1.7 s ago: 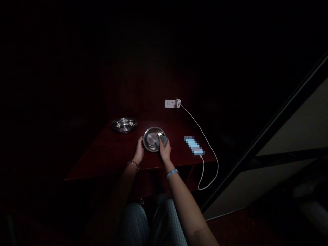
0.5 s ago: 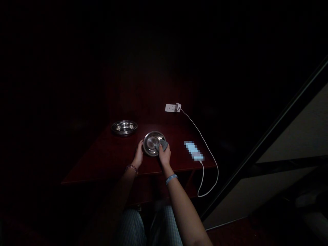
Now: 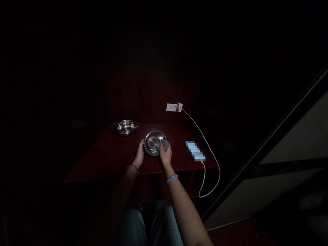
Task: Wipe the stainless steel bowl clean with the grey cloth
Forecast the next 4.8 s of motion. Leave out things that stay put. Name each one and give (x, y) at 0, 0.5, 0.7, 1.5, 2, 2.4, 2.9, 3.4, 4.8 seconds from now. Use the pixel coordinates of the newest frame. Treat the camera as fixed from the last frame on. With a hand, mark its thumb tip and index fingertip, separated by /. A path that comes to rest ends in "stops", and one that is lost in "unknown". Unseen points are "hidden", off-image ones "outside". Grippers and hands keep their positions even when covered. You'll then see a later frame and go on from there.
grey cloth: (164, 144) (164, 144) (164, 144) (164, 144) (164, 144) (164, 144) (162, 141) (163, 143) (156, 149)
right hand: (162, 144)/(163, 142) (162, 144)/(163, 143) (162, 144)/(163, 142) (162, 144)/(162, 143) (161, 144)/(162, 143) (162, 143)/(165, 141) (165, 143)/(167, 137) (159, 146)/(157, 143) (150, 150)/(148, 145)

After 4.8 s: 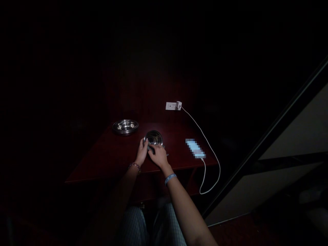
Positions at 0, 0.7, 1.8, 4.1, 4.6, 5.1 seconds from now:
stainless steel bowl: (153, 142) (153, 143) (153, 143) (147, 139) stops
grey cloth: (156, 148) (152, 143) (154, 147) (154, 143) (157, 142) (157, 142)
left hand: (147, 139)/(148, 138) (143, 138)/(148, 138) (144, 138)/(148, 139) (135, 137)/(144, 134) stops
right hand: (150, 149)/(148, 145) (148, 150)/(145, 141) (150, 147)/(151, 150) (152, 149)/(152, 141) (155, 146)/(154, 141) (156, 143)/(162, 144)

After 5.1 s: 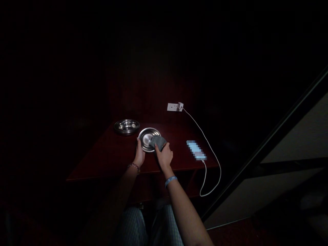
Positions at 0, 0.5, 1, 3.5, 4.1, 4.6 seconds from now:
grey cloth: (158, 142) (162, 143) (163, 145) hidden (163, 146) (165, 145)
left hand: (138, 137)/(146, 134) (141, 136)/(148, 135) (145, 137)/(150, 136) (152, 146)/(151, 142) (150, 145)/(150, 142) (150, 140)/(152, 140)

